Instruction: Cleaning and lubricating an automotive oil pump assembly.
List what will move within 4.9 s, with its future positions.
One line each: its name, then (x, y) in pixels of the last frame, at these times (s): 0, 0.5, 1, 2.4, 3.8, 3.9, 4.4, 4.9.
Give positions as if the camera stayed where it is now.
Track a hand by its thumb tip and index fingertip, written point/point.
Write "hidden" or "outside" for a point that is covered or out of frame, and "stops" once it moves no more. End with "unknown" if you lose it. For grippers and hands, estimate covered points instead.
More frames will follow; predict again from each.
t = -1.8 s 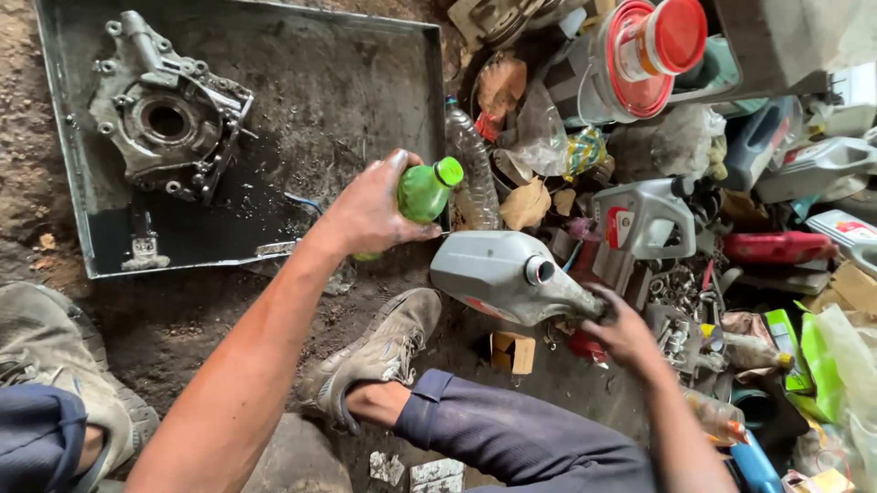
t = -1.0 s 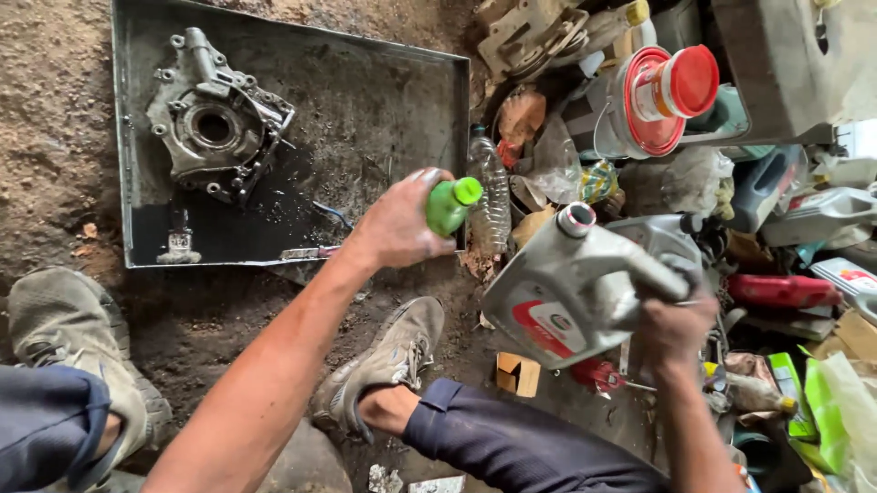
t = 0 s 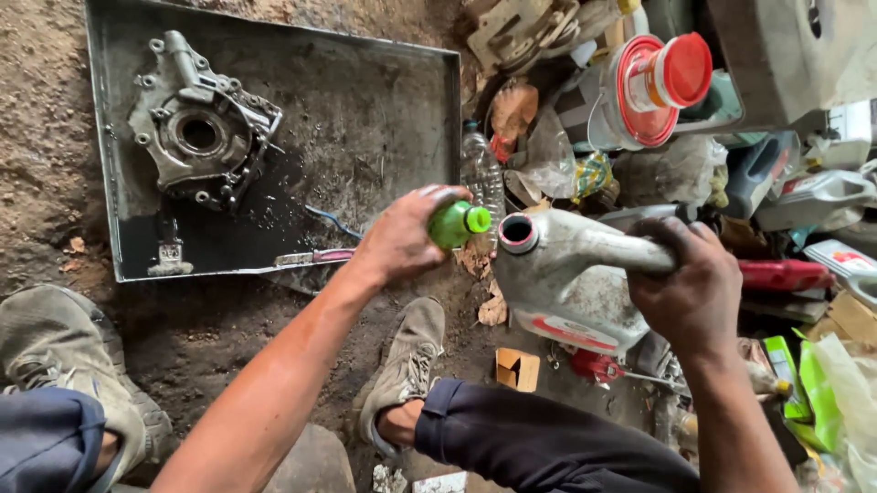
grey Castrol oil jug: (575, 283) (572, 293) (571, 297) (567, 305) (572, 318) stops
left hand: (449, 247)/(469, 196) (443, 257)/(470, 208) (441, 258)/(468, 210) (438, 259)/(466, 219) (435, 261)/(466, 226) stops
right hand: (633, 253)/(641, 227) (621, 261)/(620, 229) (616, 265)/(622, 223) (605, 271)/(608, 227) (602, 280)/(611, 226) stops

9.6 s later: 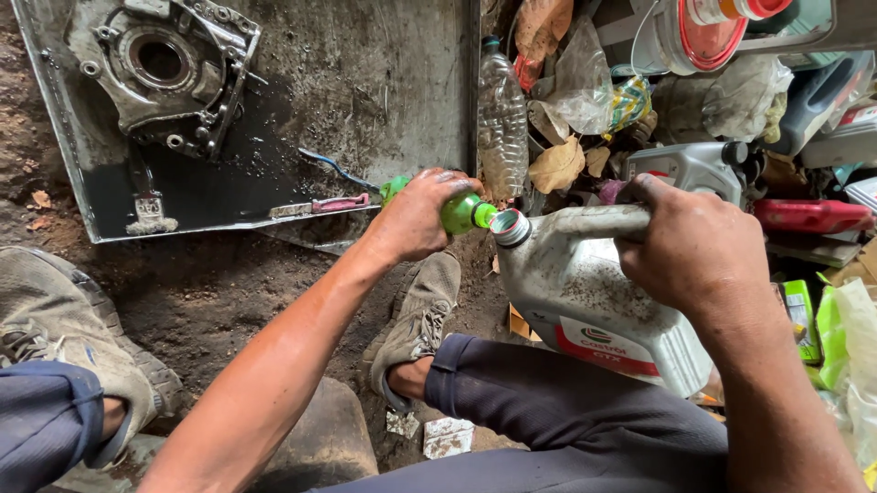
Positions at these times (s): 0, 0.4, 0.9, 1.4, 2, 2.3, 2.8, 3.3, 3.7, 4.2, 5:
green plastic bottle: (441, 205) (441, 205) (441, 205) (440, 206) (438, 206) (438, 206) (437, 206) (437, 207) (436, 205) (436, 205) (458, 188)
grey Castrol oil jug: (598, 294) (596, 294) (596, 295) (597, 294) (595, 293) (595, 293) (596, 292) (596, 292) (597, 292) (595, 289) (549, 269)
left hand: (446, 230)/(478, 187) (444, 231)/(477, 187) (444, 232)/(478, 186) (445, 232)/(478, 187) (444, 233)/(476, 188) (443, 232)/(475, 187) (441, 230)/(476, 185) (442, 230)/(475, 186) (441, 229)/(475, 187) (441, 228)/(474, 186) (473, 219)/(491, 158)
right hand: (632, 241)/(636, 193) (632, 241)/(633, 195) (633, 242)/(634, 197) (631, 241)/(632, 197) (630, 242)/(633, 186) (630, 242)/(632, 187) (628, 238)/(633, 185) (628, 239)/(633, 185) (629, 238)/(628, 195) (630, 234)/(632, 187) (624, 303)/(626, 271)

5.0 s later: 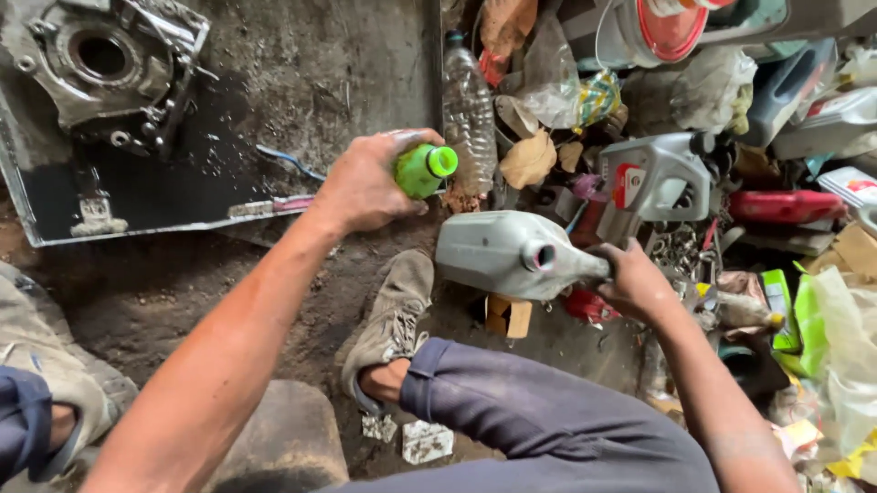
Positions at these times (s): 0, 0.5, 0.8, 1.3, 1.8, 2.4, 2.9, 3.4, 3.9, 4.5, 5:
green plastic bottle: (408, 175) (445, 213) (446, 214) (405, 191) (393, 181) (391, 174) (385, 178) (371, 167) (376, 180) (386, 197) (239, 113)
grey Castrol oil jug: (515, 255) (503, 271) stops
dark red bottle cap: hidden hidden hidden hidden (458, 151) (458, 158) hidden hidden hidden hidden (288, 41)
left hand: (426, 206)/(439, 143) (464, 252)/(480, 171) (452, 248)/(480, 167) (430, 203)/(442, 140) (420, 195)/(434, 118) (422, 197)/(441, 118) (416, 199)/(450, 131) (422, 192)/(450, 142) (430, 212)/(457, 157) (431, 228)/(458, 161) (300, 127)/(266, 45)
right hand: (589, 284)/(590, 251) (584, 211)/(580, 181) (527, 172)/(512, 152) (460, 133)/(444, 113) (464, 173)/(456, 133) (449, 172)/(468, 146) (479, 160)/(492, 178) (491, 152)/(498, 195) (450, 151)/(474, 188) (444, 160)/(463, 170) (391, 189)/(417, 166)

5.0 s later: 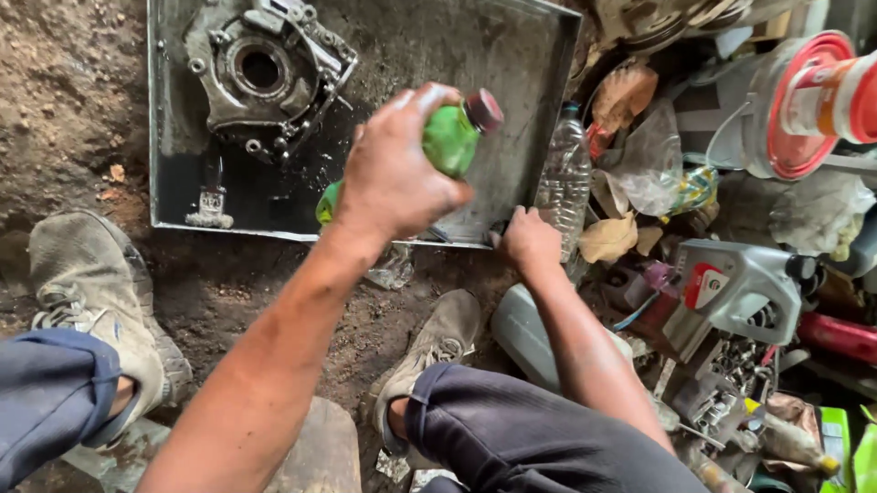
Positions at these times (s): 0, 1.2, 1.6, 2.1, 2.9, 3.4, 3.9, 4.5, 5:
green plastic bottle: (414, 159) (470, 207) (465, 199) (466, 196) (468, 191) (467, 199) (470, 199) (466, 195) (454, 204)
grey Castrol oil jug: (537, 340) (537, 340) (537, 340) (537, 340) (537, 340) (537, 340) (537, 340) (537, 340) (637, 443)
dark red bottle cap: (482, 110) (523, 157) (517, 149) (522, 147) (521, 146) (520, 152) (525, 156) (513, 145) (505, 151)
black oil jug cap: (499, 230) (605, 375) (607, 376) (597, 373) (595, 375) (596, 381) (601, 374) (606, 381) (728, 443)
left hand: (463, 185)/(461, 107) (503, 229)/(518, 164) (496, 225)/(508, 158) (499, 224)/(508, 156) (499, 224)/(510, 156) (501, 225)/(513, 157) (500, 229)/(514, 162) (499, 223)/(506, 153) (485, 236)/(496, 158)
right hand: (489, 237)/(519, 222) (604, 398)/(615, 364) (595, 392)/(624, 367) (612, 371)/(620, 388) (607, 377)/(620, 394) (606, 384)/(621, 391) (589, 369)/(610, 394) (612, 418)/(662, 390) outside/(709, 491)

